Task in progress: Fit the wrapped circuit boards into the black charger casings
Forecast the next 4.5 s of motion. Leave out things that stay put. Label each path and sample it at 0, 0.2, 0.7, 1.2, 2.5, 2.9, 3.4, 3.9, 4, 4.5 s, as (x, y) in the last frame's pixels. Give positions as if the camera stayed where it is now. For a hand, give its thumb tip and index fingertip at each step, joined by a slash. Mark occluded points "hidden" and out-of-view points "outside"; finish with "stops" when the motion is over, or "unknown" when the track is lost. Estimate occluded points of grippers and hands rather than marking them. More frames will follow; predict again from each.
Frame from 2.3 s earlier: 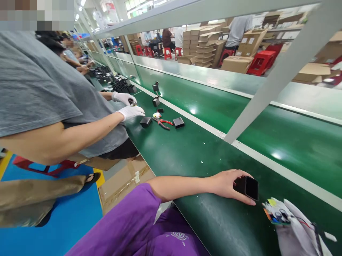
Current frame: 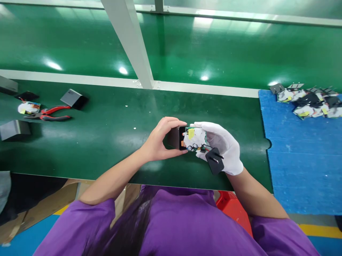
black charger casing: (178, 138) (178, 139) (177, 139) (177, 139) (179, 146) (177, 136) (180, 137) (181, 137) (185, 138) (181, 141)
white wrapped circuit board with plug cap: (195, 139) (194, 139) (191, 140) (191, 141) (188, 135) (189, 137) (193, 135) (197, 137) (206, 133) (194, 145)
left hand: (186, 149)/(186, 125) (187, 151)/(187, 126) (187, 151)/(188, 126) (187, 151)/(189, 126) (182, 128)/(188, 142) (181, 130)/(183, 130) (188, 152)/(188, 128) (189, 154)/(185, 132) (189, 153)/(184, 131) (187, 156)/(186, 130)
right hand: (196, 155)/(201, 126) (195, 155)/(200, 127) (192, 155)/(198, 128) (191, 156)/(197, 130) (189, 142)/(184, 128) (188, 147)/(186, 125) (186, 142)/(190, 125) (192, 144)/(201, 128) (200, 145)/(210, 122) (186, 158)/(198, 143)

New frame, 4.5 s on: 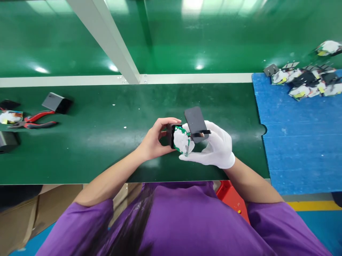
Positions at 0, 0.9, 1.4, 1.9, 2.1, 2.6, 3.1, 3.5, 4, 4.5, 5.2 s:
white wrapped circuit board with plug cap: (183, 139) (182, 140) (182, 140) (184, 137) (186, 137) (186, 137) (184, 139) (183, 139) (182, 141) (178, 133) (176, 133)
left hand: (180, 151)/(176, 124) (180, 150)/(176, 126) (181, 153)/(177, 126) (180, 150)/(175, 124) (181, 150)/(175, 124) (181, 153)/(177, 125) (181, 153)/(176, 125) (180, 153)/(176, 125) (179, 152)/(176, 126) (179, 144)/(173, 124) (177, 135)/(174, 122)
right hand: (177, 153)/(186, 137) (175, 151)/(184, 138) (175, 153)/(182, 132) (176, 151)/(184, 129) (179, 152)/(189, 128) (179, 153)/(188, 128) (177, 152)/(185, 131) (175, 153)/(185, 132) (176, 153)/(183, 134) (170, 142)/(169, 120) (170, 139)/(172, 118)

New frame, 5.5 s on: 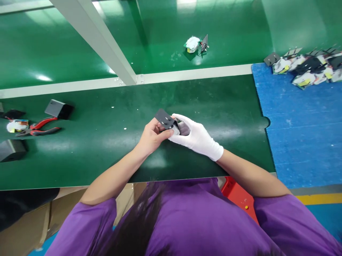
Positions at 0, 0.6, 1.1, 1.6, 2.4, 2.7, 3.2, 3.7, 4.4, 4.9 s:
black charger casing: (171, 129) (175, 127) (168, 132) (168, 133) (159, 122) (159, 122) (164, 123) (165, 122) (173, 132) (166, 119)
white wrapped circuit board with plug cap: (175, 129) (174, 127) (168, 131) (171, 132) (159, 108) (161, 109) (162, 109) (162, 109) (175, 129) (166, 111)
left hand: (176, 131)/(173, 119) (173, 127)/(173, 118) (181, 142)/(180, 124) (178, 136)/(174, 124) (151, 109)/(166, 114) (150, 112)/(171, 118) (155, 113)/(176, 122) (154, 111)/(174, 117) (177, 134)/(180, 120) (163, 115)/(165, 106)
right hand: (170, 137)/(171, 117) (169, 133)/(169, 118) (181, 117)/(177, 120) (178, 127)/(171, 118) (172, 137)/(166, 118) (171, 137)/(163, 116) (172, 131)/(165, 111) (173, 130)/(166, 109) (171, 126)/(169, 115) (160, 129)/(166, 104)

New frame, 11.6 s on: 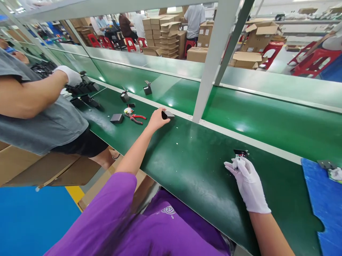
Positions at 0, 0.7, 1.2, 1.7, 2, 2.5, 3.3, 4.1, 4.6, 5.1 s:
black charger casing: (167, 115) (223, 163) (221, 160) (221, 160) (218, 160) (215, 167) (213, 170) stops
white wrapped circuit board with plug cap: (238, 163) (235, 163) (237, 162) (237, 162) (236, 164) (224, 171) stops
left hand: (167, 120)/(166, 110) (213, 174)/(220, 155) (216, 175)/(219, 158) (215, 175)/(218, 161) (221, 160)/(212, 164) (223, 168)/(218, 171) (221, 169)/(213, 178) (221, 170)/(212, 176) stops
right hand: (236, 158)/(235, 157) (242, 163)/(235, 156) (245, 164)/(238, 153) (247, 160)/(230, 160) (233, 164)/(227, 161) (218, 175)/(219, 160) (219, 172)/(217, 163) (227, 166)/(217, 165) (230, 165)/(217, 163) (231, 164)/(217, 162)

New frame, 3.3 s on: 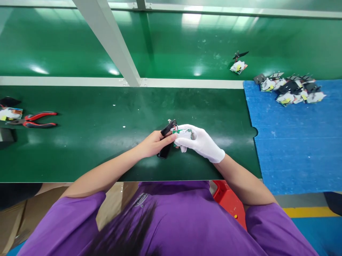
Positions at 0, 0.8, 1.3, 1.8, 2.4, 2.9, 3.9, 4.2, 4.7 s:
black charger casing: (164, 149) (165, 148) (164, 149) (164, 148) (163, 146) (163, 147) (171, 139) (173, 140) (172, 134)
white wrapped circuit board with plug cap: (182, 138) (183, 138) (182, 138) (182, 137) (180, 129) (180, 131) (191, 120) (189, 120) (186, 120)
left hand: (178, 136)/(176, 145) (179, 137)/(175, 143) (178, 136)/(176, 141) (178, 135)/(176, 141) (179, 134)/(174, 142) (178, 133)/(176, 141) (174, 145)/(180, 122) (172, 143)/(185, 124) (170, 138)/(184, 122)
right hand: (176, 141)/(174, 130) (180, 133)/(174, 132) (182, 130)/(173, 130) (183, 127)/(173, 128) (179, 141)/(175, 116) (185, 129)/(176, 120) (202, 109)/(187, 117) (200, 109)/(186, 117) (196, 110)/(181, 119)

